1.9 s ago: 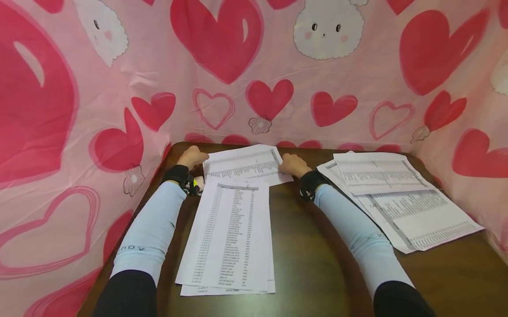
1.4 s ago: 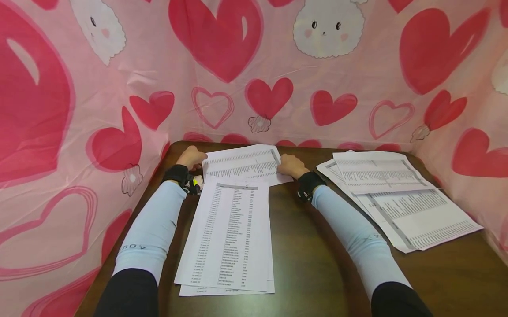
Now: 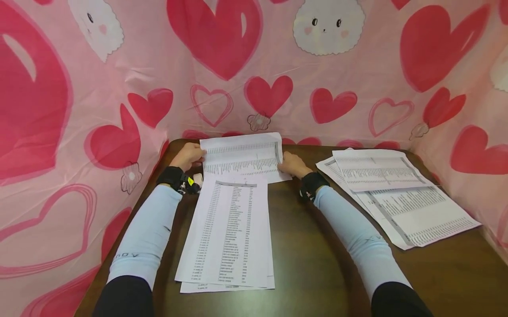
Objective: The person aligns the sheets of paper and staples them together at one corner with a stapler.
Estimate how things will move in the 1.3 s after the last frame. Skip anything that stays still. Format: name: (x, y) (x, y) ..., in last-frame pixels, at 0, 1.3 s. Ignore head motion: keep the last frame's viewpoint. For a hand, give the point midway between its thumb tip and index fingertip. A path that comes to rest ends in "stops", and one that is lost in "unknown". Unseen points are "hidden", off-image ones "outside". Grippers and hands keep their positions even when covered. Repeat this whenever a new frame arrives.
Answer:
printed paper sheet: (243, 158) (245, 146)
right hand: (279, 165) (285, 141)

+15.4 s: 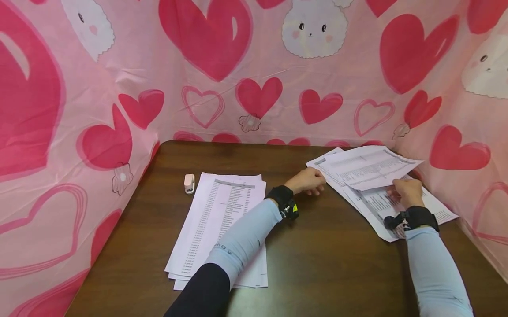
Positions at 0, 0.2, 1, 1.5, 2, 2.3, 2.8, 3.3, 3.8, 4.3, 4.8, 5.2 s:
printed paper sheet: (373, 166) (373, 166) (356, 173) (350, 179) (348, 179) (343, 173) (332, 164) (320, 157) (308, 156) (290, 157) (277, 161) (262, 168)
left hand: (323, 183) (320, 183) (309, 181) (310, 184) (309, 184) (305, 180) (291, 173) (278, 167) (263, 170) (245, 176) (230, 184) (216, 197)
right hand: (394, 184) (395, 185) (380, 188) (376, 190) (376, 187) (373, 180) (359, 171) (349, 165) (338, 165) (321, 163) (310, 167) (296, 172)

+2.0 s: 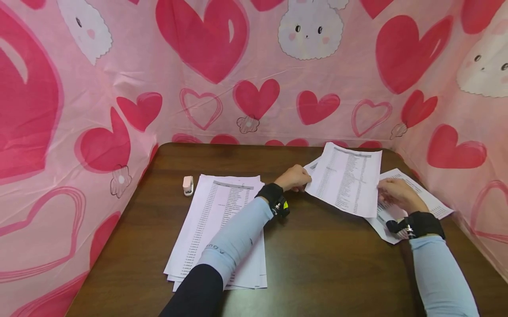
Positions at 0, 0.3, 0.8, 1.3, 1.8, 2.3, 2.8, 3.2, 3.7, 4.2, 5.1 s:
printed paper sheet: (346, 179) (341, 173) (329, 164) (318, 157) (305, 156) (288, 157) (275, 161) (261, 168) (246, 179) (234, 191) (227, 207)
left hand: (307, 184) (303, 180) (289, 173) (276, 167) (261, 170) (243, 177) (228, 185) (214, 198) (194, 210) (182, 225) (173, 238)
right hand: (374, 186) (371, 179) (356, 171) (346, 164) (335, 164) (319, 163) (308, 167) (294, 173) (277, 182) (266, 193) (256, 207)

